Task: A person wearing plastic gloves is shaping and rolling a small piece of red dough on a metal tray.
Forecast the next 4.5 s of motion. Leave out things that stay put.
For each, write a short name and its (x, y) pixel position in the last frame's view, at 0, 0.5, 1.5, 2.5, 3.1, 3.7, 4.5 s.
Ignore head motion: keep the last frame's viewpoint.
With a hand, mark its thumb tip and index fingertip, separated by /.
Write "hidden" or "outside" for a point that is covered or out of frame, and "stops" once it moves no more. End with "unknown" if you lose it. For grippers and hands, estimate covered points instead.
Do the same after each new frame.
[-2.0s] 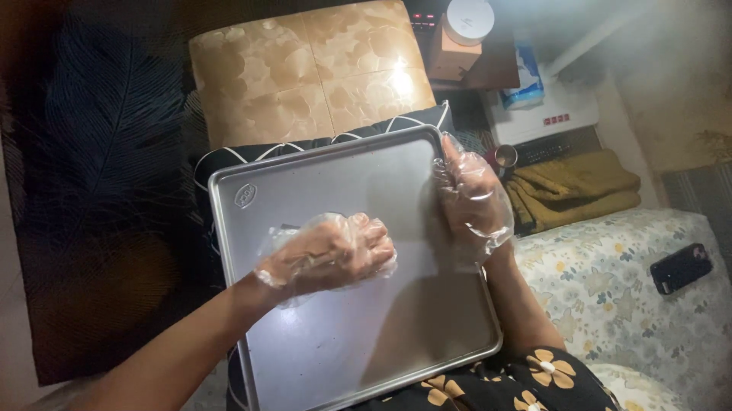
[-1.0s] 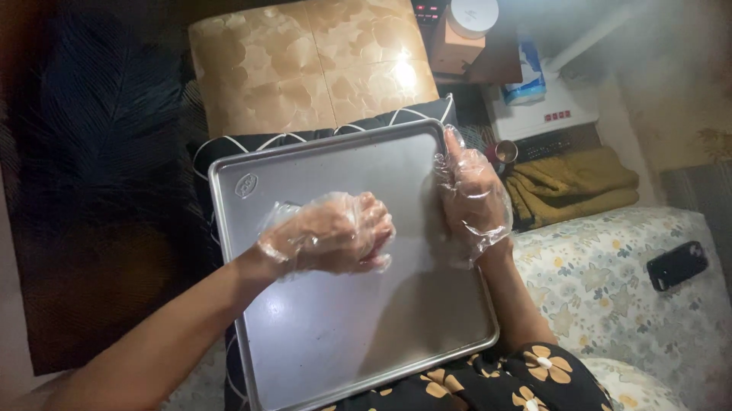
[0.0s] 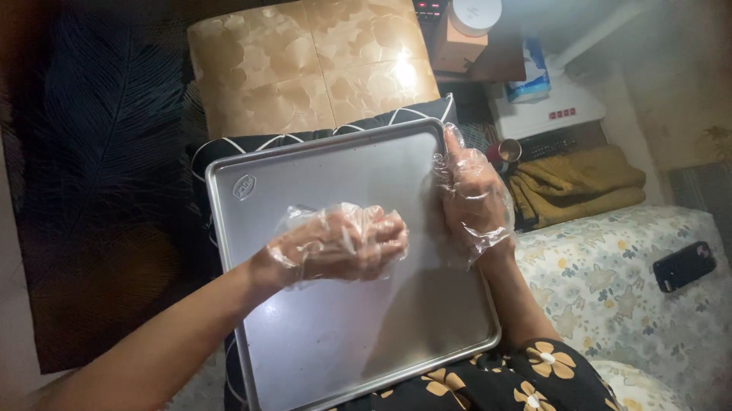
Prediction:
red dough: (378, 247) (376, 247) (378, 248) (380, 235) (379, 232) (377, 228) (369, 245)
left hand: (394, 259)/(387, 247) (395, 282)/(383, 269) (380, 286)/(387, 259) (392, 276)/(391, 257) (407, 251)/(383, 246) (381, 260)/(387, 254) (378, 287)/(402, 255)

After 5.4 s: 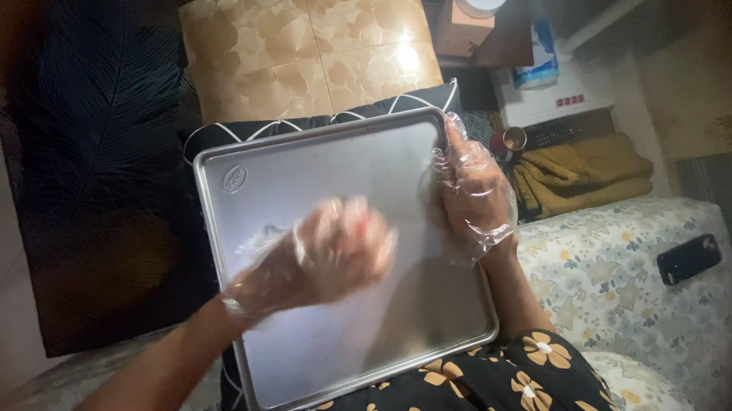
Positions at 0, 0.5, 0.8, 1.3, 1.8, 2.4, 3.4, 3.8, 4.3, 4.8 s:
red dough: (361, 229) (387, 250) (395, 269) (378, 231) (386, 254) hidden hidden hidden (339, 221) hidden
left hand: (388, 277)/(389, 240) (396, 250)/(393, 228) (406, 247)/(382, 257) (384, 263)/(389, 256) (393, 253)/(368, 250) (402, 240)/(376, 238) (402, 246)/(398, 237) (413, 267)/(383, 265) (335, 252)/(329, 211) (270, 246)/(257, 253)
right hand: (444, 162)/(449, 122) (441, 159)/(445, 118) (440, 159)/(443, 114) (445, 163)/(448, 120) (443, 167)/(447, 123) (446, 162)/(449, 119) (444, 162)/(447, 123) (442, 166)/(446, 124) (435, 164)/(435, 119) (312, 264)/(310, 232)

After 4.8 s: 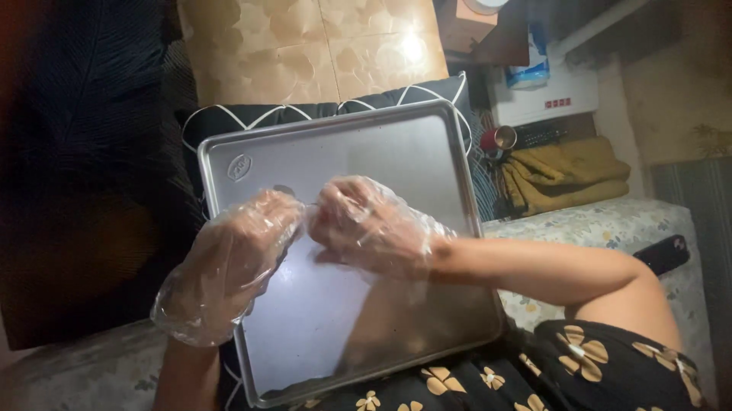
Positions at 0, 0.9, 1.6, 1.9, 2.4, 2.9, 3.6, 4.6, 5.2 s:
red dough: hidden hidden (351, 245) (340, 254) (350, 252) hidden hidden hidden (380, 248)
left hand: (275, 233)/(264, 240) (261, 213)/(264, 237) (291, 230)/(275, 215) (278, 218)/(278, 225) (281, 227)/(277, 227) (276, 238)/(261, 235) (291, 217)/(286, 228) (290, 221)/(280, 224) (301, 226)/(291, 227)
right hand: (320, 253)/(319, 220) (342, 288)/(330, 244) (359, 267)/(331, 240) (328, 260)/(314, 240) (356, 249)/(327, 224) (308, 263)/(302, 250) (331, 282)/(332, 250) (325, 274)/(331, 257) (377, 245)/(367, 237)

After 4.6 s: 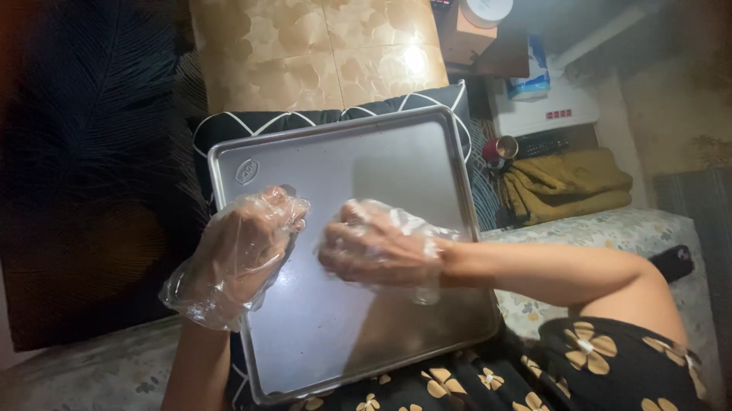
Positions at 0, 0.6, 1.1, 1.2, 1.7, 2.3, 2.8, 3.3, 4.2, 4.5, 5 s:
red dough: hidden (378, 249) hidden hidden hidden hidden hidden hidden (389, 262) (385, 257) (378, 249)
left hand: (293, 223)/(283, 226) (303, 228)/(293, 230) (304, 215)/(294, 220) (300, 216)/(291, 224) (311, 222)/(289, 234) (292, 215)/(282, 230) (298, 223)/(285, 237) (301, 221)/(291, 225) (310, 219)/(291, 231) (307, 215)/(296, 227) (295, 221)/(301, 223)
right hand: (326, 274)/(332, 258) (375, 244)/(366, 237) (320, 261)/(311, 248) (321, 238)/(312, 237) (355, 269)/(362, 257) (355, 246)/(338, 241) (325, 250)/(324, 242) (368, 271)/(360, 261) (379, 283)/(382, 268) (360, 273)/(329, 261) (369, 263)/(362, 251)

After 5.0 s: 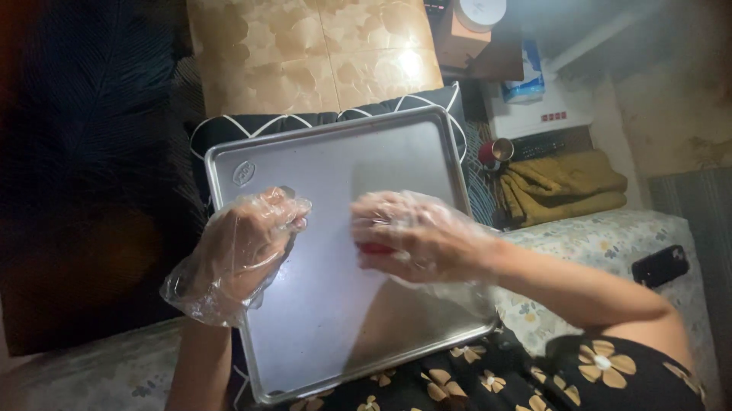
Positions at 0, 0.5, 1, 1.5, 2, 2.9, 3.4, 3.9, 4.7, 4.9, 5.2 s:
red dough: (374, 247) (360, 238) (347, 230) (335, 222) hidden hidden hidden hidden hidden (345, 213) hidden
left hand: (293, 221)/(299, 223) (295, 219)/(281, 221) (300, 225)/(301, 221) (297, 216)/(310, 193) (303, 222)/(309, 222) (305, 222)/(311, 223) (298, 221)/(310, 216) (298, 221)/(303, 202) (291, 229)/(306, 210) (299, 224)/(306, 212) (308, 223)/(312, 217)
right hand: (366, 261)/(358, 249) (322, 222)/(332, 219) (351, 286)/(354, 261) (342, 216)/(321, 189) (355, 256)/(357, 244) (358, 262)/(343, 248) (369, 259)/(362, 233) (337, 220)/(315, 196) (310, 244)/(315, 220) (332, 258)/(326, 204) (364, 247)/(354, 232)

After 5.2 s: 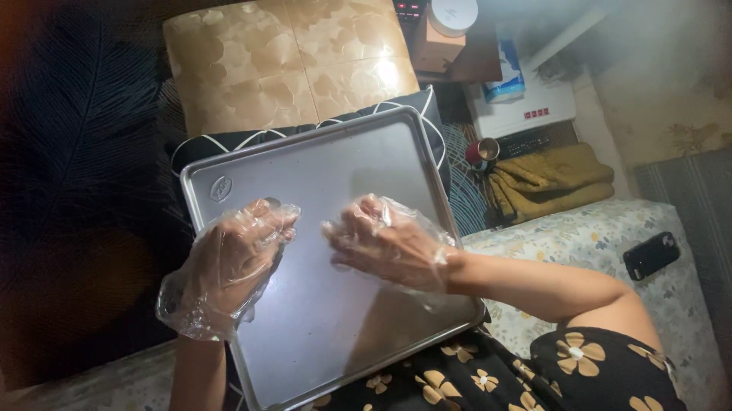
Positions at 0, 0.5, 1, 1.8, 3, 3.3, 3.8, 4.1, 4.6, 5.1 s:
red dough: hidden hidden hidden hidden (358, 247) hidden hidden hidden hidden (317, 226)
right hand: (346, 255)/(335, 241) (316, 256)/(326, 249) (304, 218)/(303, 218) (295, 250)/(296, 239) (334, 272)/(329, 247) (314, 234)/(305, 224) (327, 251)/(335, 243) (299, 222)/(299, 209) (329, 266)/(338, 233) (306, 258)/(289, 225)

